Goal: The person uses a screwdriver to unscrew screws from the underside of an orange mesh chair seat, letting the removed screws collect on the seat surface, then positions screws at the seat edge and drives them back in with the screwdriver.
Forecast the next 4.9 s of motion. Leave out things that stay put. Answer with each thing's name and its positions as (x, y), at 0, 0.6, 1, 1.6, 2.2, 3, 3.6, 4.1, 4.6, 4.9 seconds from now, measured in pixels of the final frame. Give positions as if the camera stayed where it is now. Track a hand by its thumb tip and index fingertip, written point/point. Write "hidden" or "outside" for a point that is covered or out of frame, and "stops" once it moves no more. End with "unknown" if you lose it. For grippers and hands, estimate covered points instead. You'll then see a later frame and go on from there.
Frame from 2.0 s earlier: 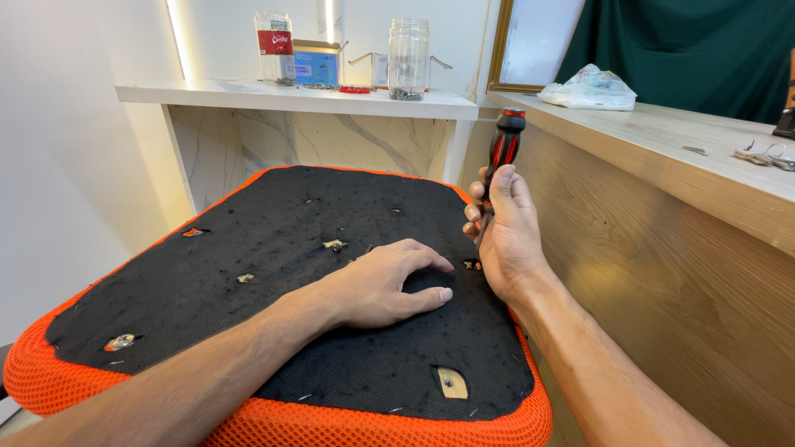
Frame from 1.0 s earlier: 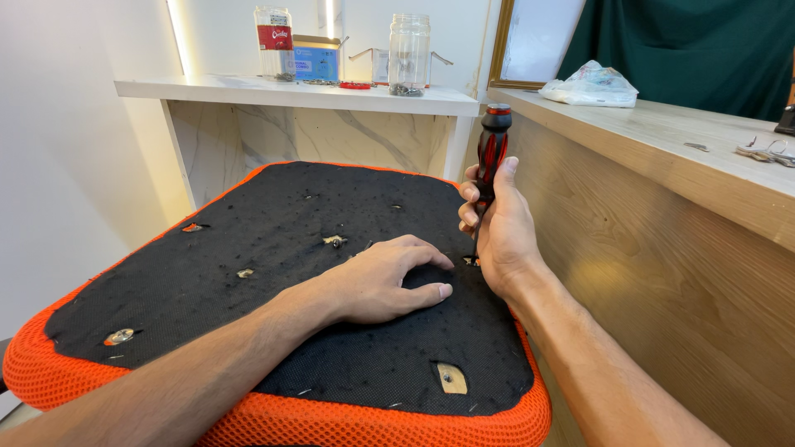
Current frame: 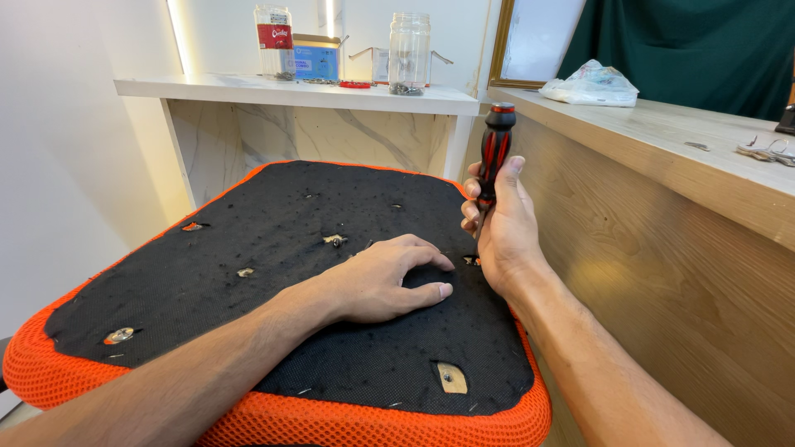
right hand: (522, 153)/(475, 172) (528, 154)/(491, 171) (518, 155)/(487, 173) (528, 158)/(481, 176) (520, 157)/(487, 174) (521, 154)/(485, 170) (532, 157)/(487, 173) (515, 156)/(485, 176) (531, 155)/(482, 176) (533, 159)/(495, 171)

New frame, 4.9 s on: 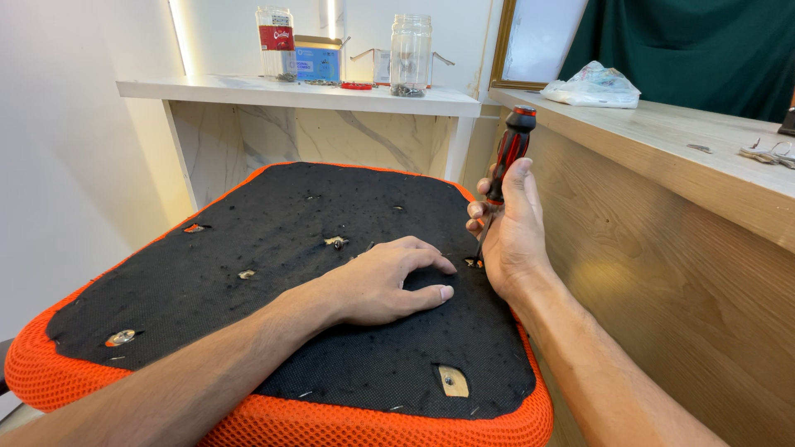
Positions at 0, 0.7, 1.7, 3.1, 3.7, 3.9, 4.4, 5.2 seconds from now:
red and black screwdriver: (507, 165) (500, 166) (491, 166) (487, 167) (490, 165) (484, 165) (493, 165) (499, 166)
right hand: (534, 162)/(496, 173) (517, 156)/(488, 176) (528, 158)/(487, 179) (516, 155)/(476, 171) (516, 158)/(475, 175) (510, 159)/(473, 176) (518, 159)/(473, 177) (529, 159)/(482, 177)

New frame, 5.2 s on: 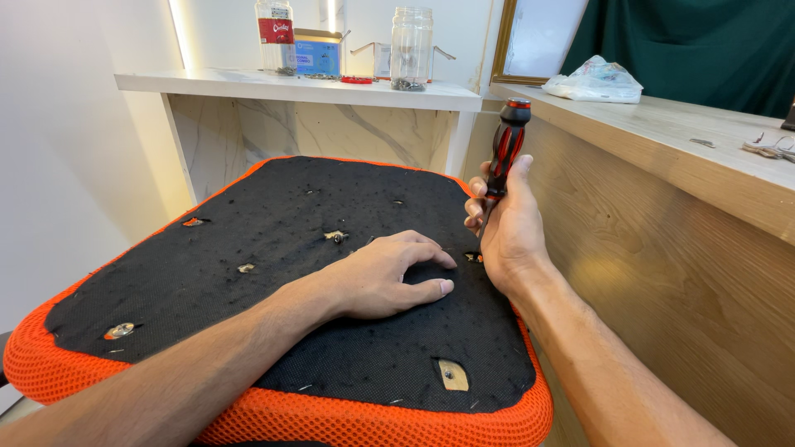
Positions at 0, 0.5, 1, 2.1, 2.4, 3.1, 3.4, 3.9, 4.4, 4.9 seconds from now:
right hand: (532, 153)/(485, 171) (523, 154)/(494, 171) (530, 155)/(483, 171) (525, 151)/(478, 173) (510, 154)/(484, 168) stops

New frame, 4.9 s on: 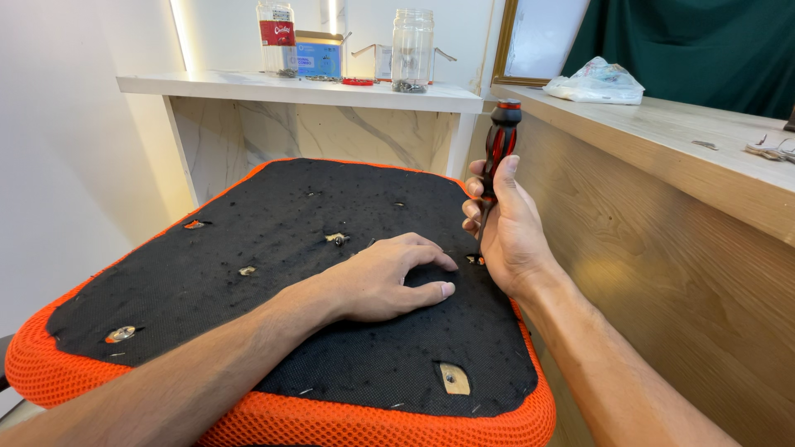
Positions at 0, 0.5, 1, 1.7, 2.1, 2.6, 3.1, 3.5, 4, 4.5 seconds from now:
red and black screwdriver: (496, 161) (495, 161) (483, 162) (504, 162) (510, 164) (492, 163) (491, 162) (497, 162) (505, 162) (513, 165)
right hand: (516, 157)/(474, 171) (519, 155)/(488, 173) (503, 154)/(473, 171) (530, 155)/(496, 167) (533, 153)/(497, 169) (521, 153)/(475, 171) (528, 150)/(489, 173) (528, 155)/(489, 169) (522, 157)/(495, 168) (544, 155)/(492, 169)

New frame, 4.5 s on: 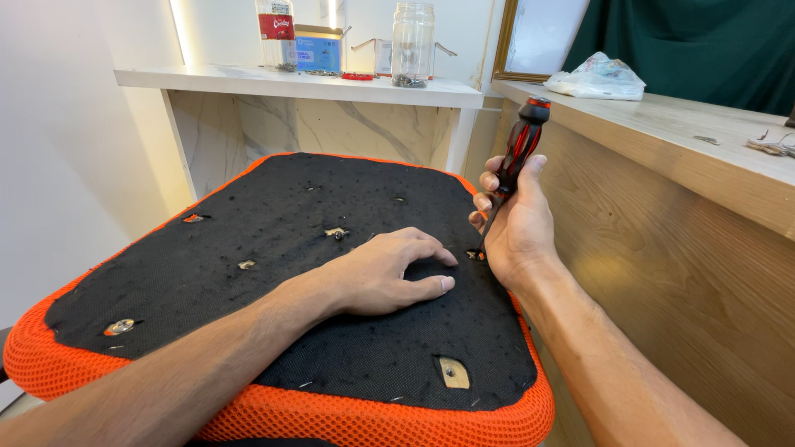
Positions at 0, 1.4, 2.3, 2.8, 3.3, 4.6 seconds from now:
red and black screwdriver: (514, 159) (546, 174) (493, 236) stops
right hand: (545, 149)/(493, 163) (581, 169)/(532, 167) (465, 252)/(487, 254) (475, 263)/(503, 261) (475, 258)/(500, 256) (479, 253)/(502, 262)

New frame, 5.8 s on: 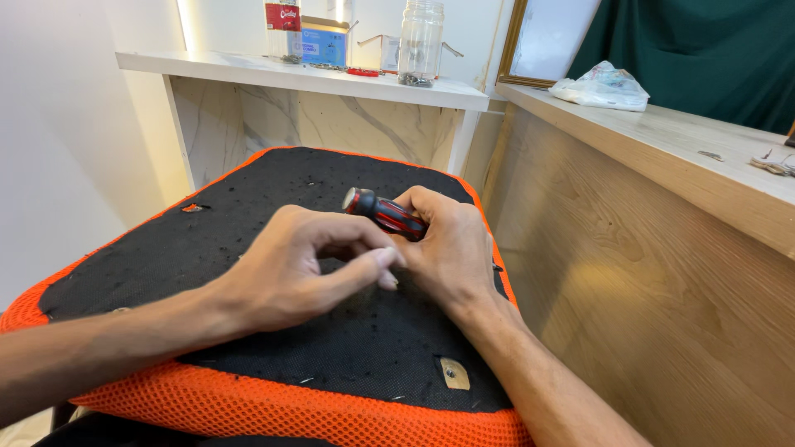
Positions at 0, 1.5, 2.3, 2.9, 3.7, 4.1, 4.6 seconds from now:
red and black screwdriver: (410, 225) (511, 256) (400, 172) (220, 164) (239, 162) (225, 161) (192, 158)
orange mesh chair seat with black underside: (312, 261) (325, 265) (343, 253) (360, 259) stops
left hand: (380, 261)/(385, 268) (160, 270)/(173, 243) (191, 267)/(222, 241) (210, 266)/(228, 242) (188, 293)/(211, 287) (198, 286)/(196, 293) (204, 301)/(216, 295)
right hand: (377, 230)/(396, 219) (486, 256)/(513, 290) (363, 139)/(380, 190) (219, 128)/(203, 130) (235, 157)/(225, 137) (224, 153)/(203, 131) (194, 155)/(156, 141)

